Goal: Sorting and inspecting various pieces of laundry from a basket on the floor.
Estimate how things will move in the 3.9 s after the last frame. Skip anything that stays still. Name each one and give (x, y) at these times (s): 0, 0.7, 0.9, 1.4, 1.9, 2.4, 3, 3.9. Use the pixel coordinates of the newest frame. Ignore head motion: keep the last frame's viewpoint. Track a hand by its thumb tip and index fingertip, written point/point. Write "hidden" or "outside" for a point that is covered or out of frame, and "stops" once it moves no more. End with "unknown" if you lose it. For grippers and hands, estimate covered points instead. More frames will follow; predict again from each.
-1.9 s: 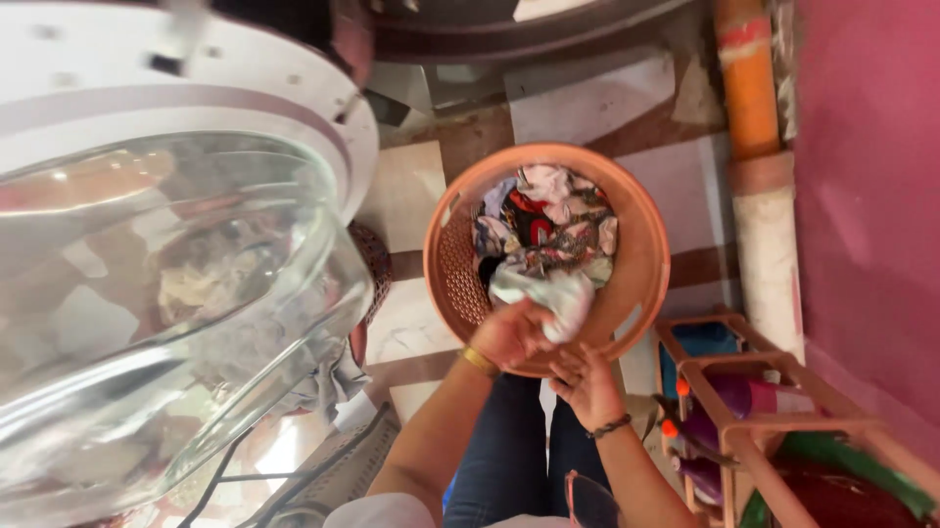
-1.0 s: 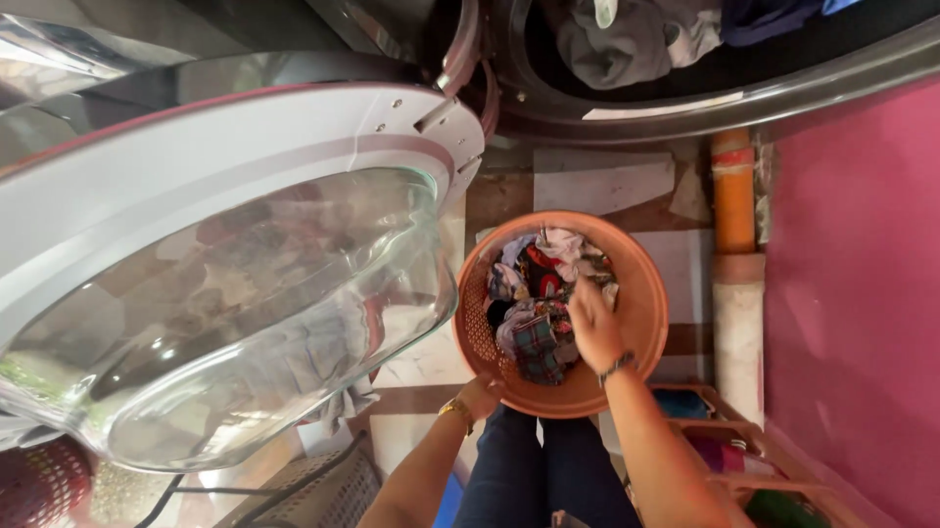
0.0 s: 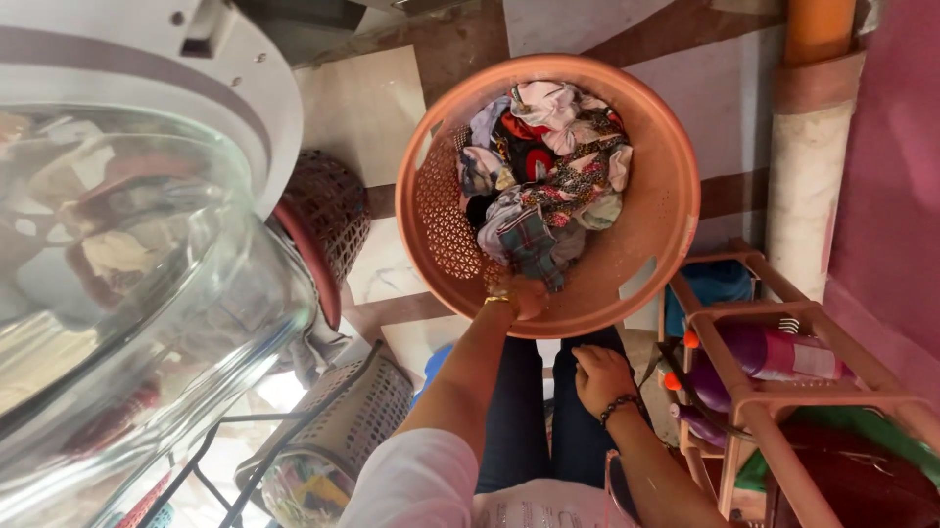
teal plaid garment: (529, 246) (526, 279) (562, 333) outside hidden hidden hidden hidden
small grey and black garment: (568, 243) (568, 243) (568, 243) (568, 243) (568, 243) (568, 243) (568, 243) (517, 311)
left hand: (550, 297)/(547, 291) (528, 291)/(522, 284) (574, 383)/(565, 374) (492, 364)/(492, 356) (484, 347)/(482, 334) (501, 317)/(498, 312) (518, 254)/(518, 256) (469, 339)/(490, 363)
right hand: (581, 367)/(574, 349) (568, 344)/(580, 326) (579, 333)/(576, 319) outside (549, 314)/(563, 285) (568, 376)/(572, 351) (575, 374)/(573, 361) (577, 386)/(581, 365)

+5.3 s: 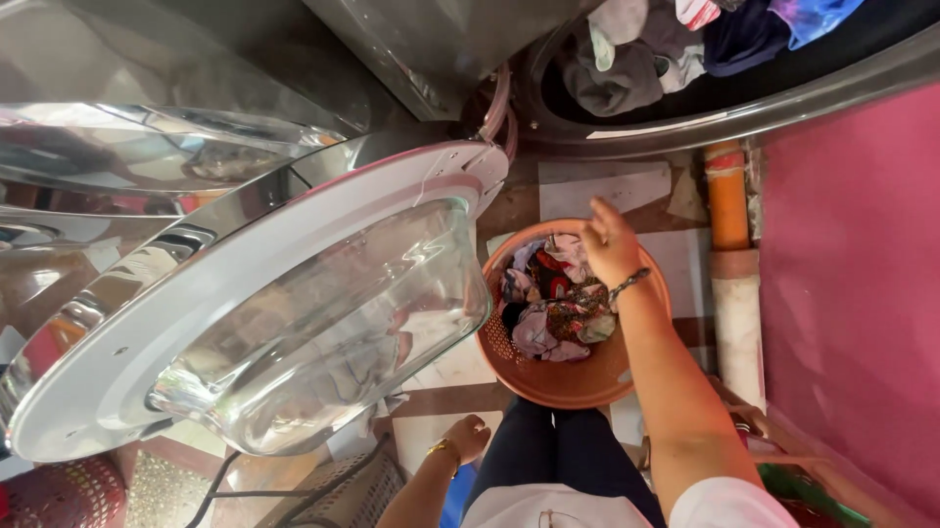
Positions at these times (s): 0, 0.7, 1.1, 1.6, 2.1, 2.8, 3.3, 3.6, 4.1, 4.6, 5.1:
dark teal patterned jersey with white inside: (538, 334) (538, 334) (538, 334) (547, 324) (541, 335) (555, 380) (599, 395) (603, 393) (585, 421) (630, 426) (623, 419)
left hand: (487, 429)/(481, 425) (503, 433)/(498, 428) (526, 415)/(520, 411) (548, 341)/(545, 338) (547, 364)/(552, 361) (565, 427)/(582, 443) (558, 490)/(587, 469) (592, 513)/(591, 447) (590, 439)/(598, 453) (519, 441)/(526, 426) (560, 476)/(532, 426)
right hand: (579, 227)/(592, 203) (590, 362)/(596, 344) (595, 450)/(599, 432) (596, 449)/(600, 432) (606, 445)/(608, 430) (597, 451)/(605, 416) (629, 416)/(623, 393) (651, 440)/(632, 408) (595, 502)/(603, 475) (829, 448)/(822, 448) (749, 475)/(734, 458)

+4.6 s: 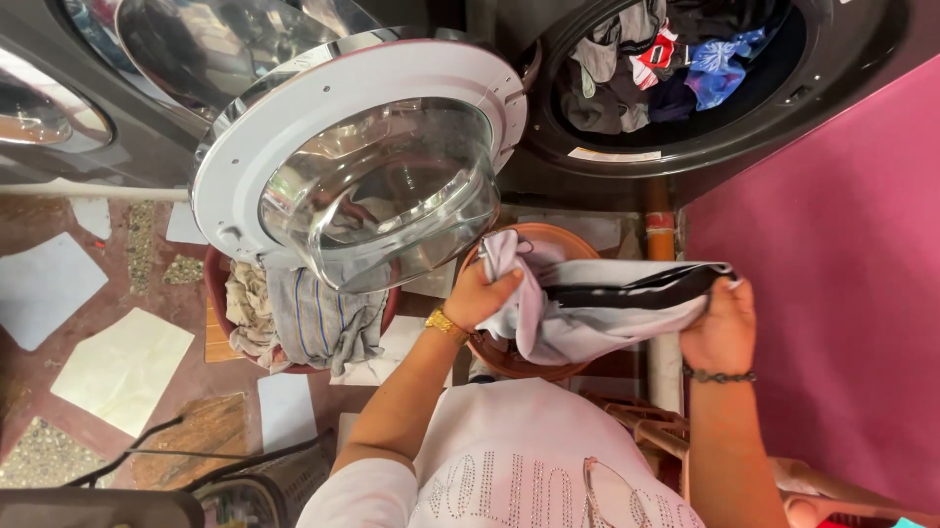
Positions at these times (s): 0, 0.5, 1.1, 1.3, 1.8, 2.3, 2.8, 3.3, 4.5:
dark teal patterned jersey with white inside: (595, 301) (591, 286) (575, 325) (573, 334) (559, 312) (564, 314) (570, 307) (621, 256) (612, 210)
left hand: (521, 274)/(525, 268) (547, 299)/(531, 263) (560, 325)/(568, 318) (566, 320)/(571, 319) (537, 294)/(546, 298) (520, 281)/(534, 271) (524, 271)/(536, 262) (613, 209)/(638, 209) (620, 166)/(632, 162)
right hand: (722, 277)/(718, 274) (674, 276)/(665, 256) (593, 338)/(590, 314) (610, 319)/(602, 305) (611, 314)/(607, 305) (625, 319)/(621, 308) (635, 302)/(632, 291) (625, 254)/(626, 218) (695, 225)/(702, 218)

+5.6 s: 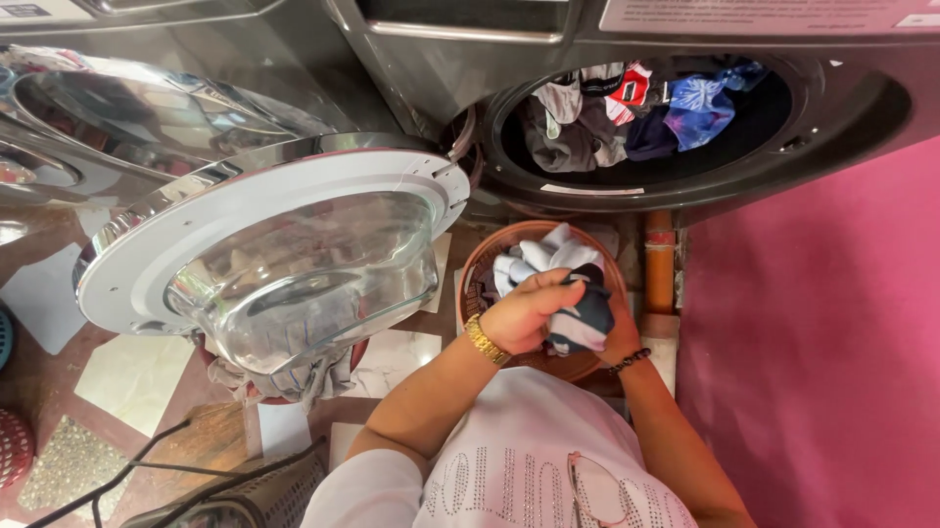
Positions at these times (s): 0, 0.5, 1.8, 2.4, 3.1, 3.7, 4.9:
dark teal patterned jersey with white inside: (566, 293) (573, 310) (553, 289) (553, 290) (569, 290) (569, 271) (583, 271)
left hand: (575, 286)/(589, 288) (552, 324)/(548, 280) (507, 265)/(521, 250) (525, 274)/(536, 254) (506, 276)/(517, 262) (480, 266)/(497, 259) (575, 261)/(595, 248)
right hand: (585, 314)/(591, 293) (618, 288)/(602, 276) (610, 288)/(605, 271) (580, 318)/(574, 303) (629, 284)/(627, 265) (664, 262)/(665, 249) (602, 293)/(605, 258)

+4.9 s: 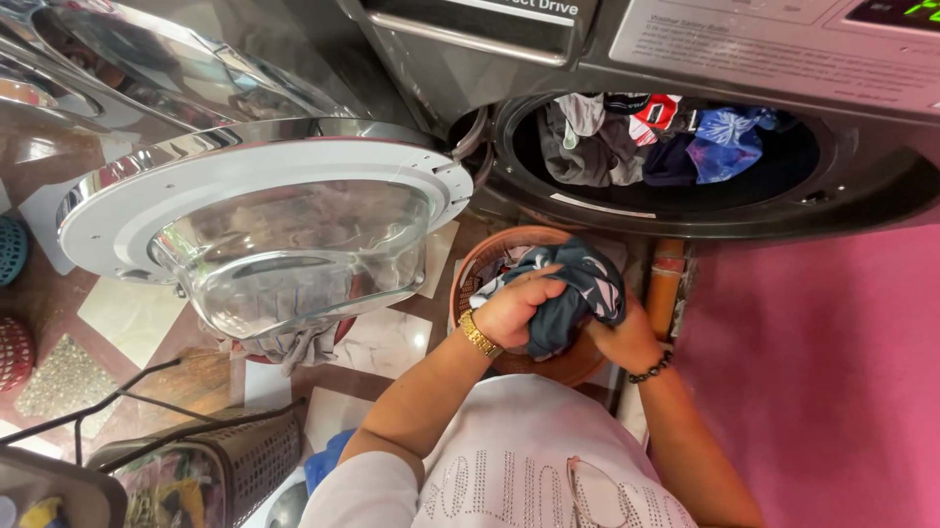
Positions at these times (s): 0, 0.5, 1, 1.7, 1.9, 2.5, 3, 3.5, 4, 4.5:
dark teal patterned jersey with white inside: (568, 293) (570, 286) (577, 305) (540, 309) (540, 313) (519, 314) (532, 301) (556, 304) (575, 326) (531, 310)
left hand: (560, 284)/(582, 273) (559, 308)/(568, 289) (516, 276)/(517, 277) (530, 279)/(539, 285) (535, 299)/(546, 308) (492, 301)/(494, 312) (521, 344)/(518, 297) (550, 325)/(563, 316) (551, 347)/(584, 342) (487, 265)/(472, 270)
right hand: (586, 317)/(594, 282) (629, 288)/(608, 274) (657, 312)/(659, 292) (561, 331)/(564, 321) (539, 346)/(539, 328) (537, 340)/(532, 323) (554, 322)/(562, 311) (571, 346)/(580, 333) (573, 340)/(581, 329) (603, 340)/(606, 336)

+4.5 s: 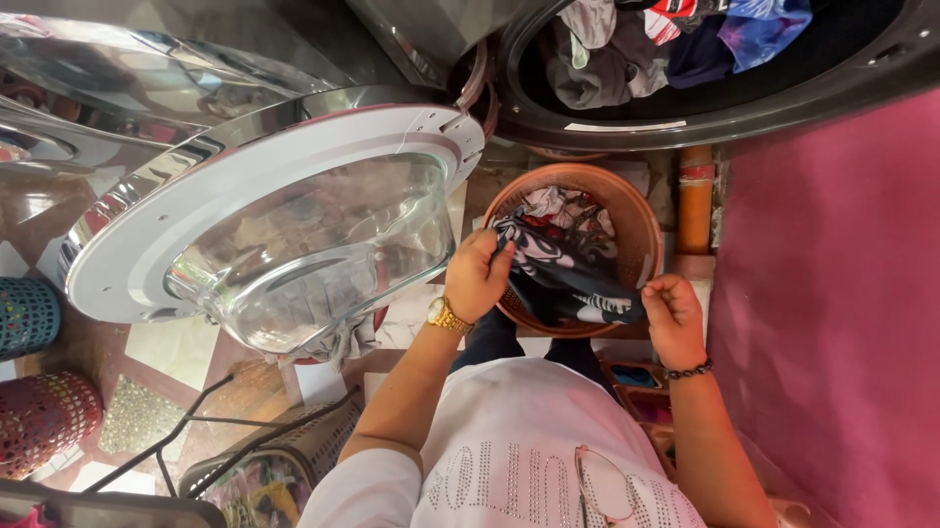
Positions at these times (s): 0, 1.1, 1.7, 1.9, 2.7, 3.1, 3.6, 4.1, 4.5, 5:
dark teal patterned jersey with white inside: (566, 279) (573, 278) (524, 298) (456, 278) (576, 230) (594, 269) (600, 283) (617, 279) (611, 292) (686, 330)
left hand: (509, 245)/(495, 253) (578, 325)/(572, 261) (514, 330)/(547, 264) (422, 301)/(422, 218) (571, 264)/(563, 243) (574, 280)/(580, 259) (534, 252)/(537, 234) (600, 284)/(603, 261) (567, 271)/(555, 257) (604, 308)/(602, 261)
right hand: (648, 292)/(651, 287) (568, 316)/(569, 300) (590, 327)/(586, 304) (620, 305)/(619, 294) (633, 300)/(671, 239) (607, 281)/(605, 259) (665, 334)/(681, 322) (630, 293)/(644, 249) (654, 299)/(639, 278) (789, 352)/(761, 321)

